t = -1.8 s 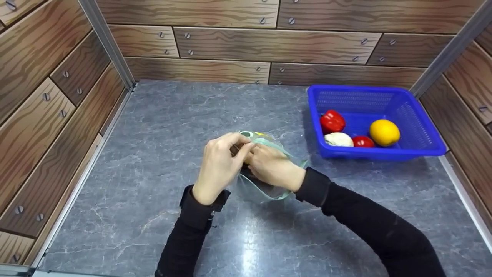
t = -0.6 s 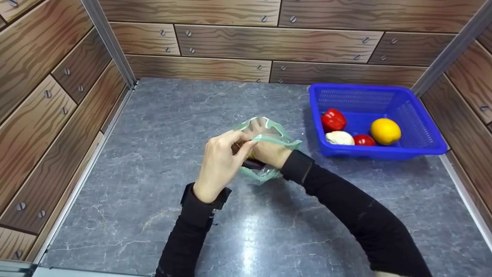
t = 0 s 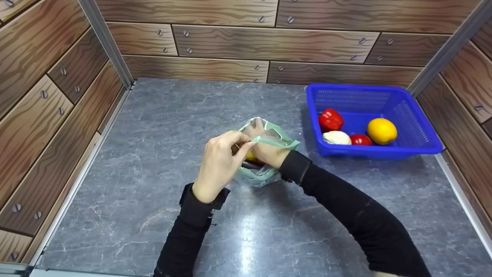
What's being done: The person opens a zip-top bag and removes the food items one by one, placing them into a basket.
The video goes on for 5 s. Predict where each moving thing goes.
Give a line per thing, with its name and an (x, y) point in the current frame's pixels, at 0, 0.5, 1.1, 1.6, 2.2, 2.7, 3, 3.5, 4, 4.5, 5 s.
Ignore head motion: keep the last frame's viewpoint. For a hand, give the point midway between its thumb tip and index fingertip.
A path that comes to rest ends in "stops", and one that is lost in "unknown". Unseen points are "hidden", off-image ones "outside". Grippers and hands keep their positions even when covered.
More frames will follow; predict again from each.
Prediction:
yellow-green pear: hidden hidden (265, 170) (316, 158) (356, 115) (355, 118) (352, 122) stops

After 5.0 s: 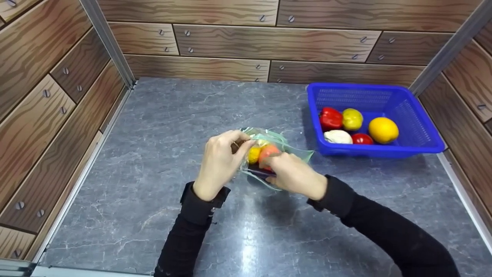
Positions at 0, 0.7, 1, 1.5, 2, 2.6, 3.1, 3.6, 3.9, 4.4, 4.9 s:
dark purple eggplant: (259, 172) (257, 167) (256, 167) (262, 165) (267, 162) (293, 152) (344, 127) (386, 104) (401, 104) (411, 122) (404, 133)
right hand: (272, 177) (273, 184) (270, 180) (275, 167) (288, 160) (314, 152) (367, 127) (402, 105) (418, 103) (432, 119) (422, 136)

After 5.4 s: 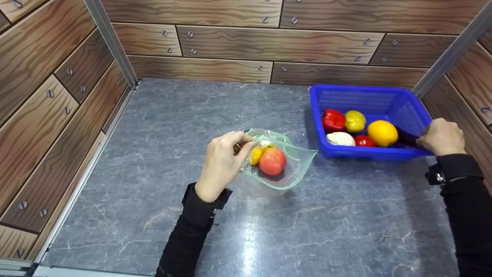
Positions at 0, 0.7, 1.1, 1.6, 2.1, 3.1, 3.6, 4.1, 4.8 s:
dark purple eggplant: (407, 138) (398, 125) stops
pinkish-red apple: (272, 162) (272, 162) (272, 162) (272, 162) (266, 164) (271, 171) (314, 164) (363, 123) (397, 133)
right hand: (424, 142) (363, 130) (302, 162) (267, 170) (269, 164) (273, 173) (310, 166) (358, 126) (391, 137)

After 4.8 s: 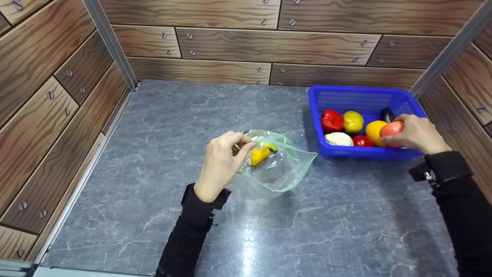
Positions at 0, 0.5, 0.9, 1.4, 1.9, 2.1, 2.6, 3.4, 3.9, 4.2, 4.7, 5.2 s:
pinkish-red apple: (394, 133) (395, 139) (388, 142) stops
yellow lemon: (259, 156) (259, 156) (259, 156) (259, 156) (259, 156) (259, 156) (259, 156) (253, 163) (250, 167) (254, 166) (268, 167) (308, 150)
right hand: (388, 137) (396, 141) (399, 139) (368, 128) (309, 156) (292, 166) (264, 165) (254, 160) (258, 160) (259, 170) (268, 170) (305, 154)

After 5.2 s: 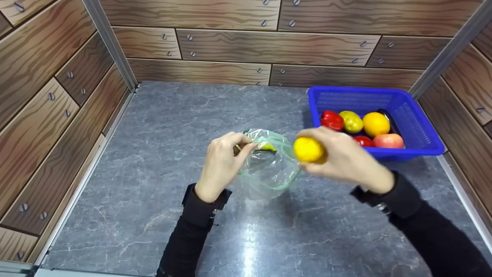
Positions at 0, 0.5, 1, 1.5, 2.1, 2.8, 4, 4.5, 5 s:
clear zip-top bag with green trim: (268, 162) (271, 162) (271, 161) (271, 161) (271, 161) (267, 162) (254, 157) stops
yellow lemon: (308, 149) (347, 123) (359, 131) (359, 136) (364, 139) stops
right hand: (305, 155) (341, 129) (355, 134) (357, 138) (353, 133) (278, 167) unknown

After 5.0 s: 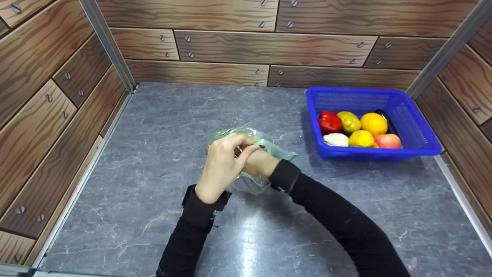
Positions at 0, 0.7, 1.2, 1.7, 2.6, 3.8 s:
deep orange tangerine: hidden (268, 170) (336, 134) (403, 118) (411, 136) (414, 139)
right hand: (240, 158) (267, 181) (328, 142) (393, 124) (405, 138) (294, 164)

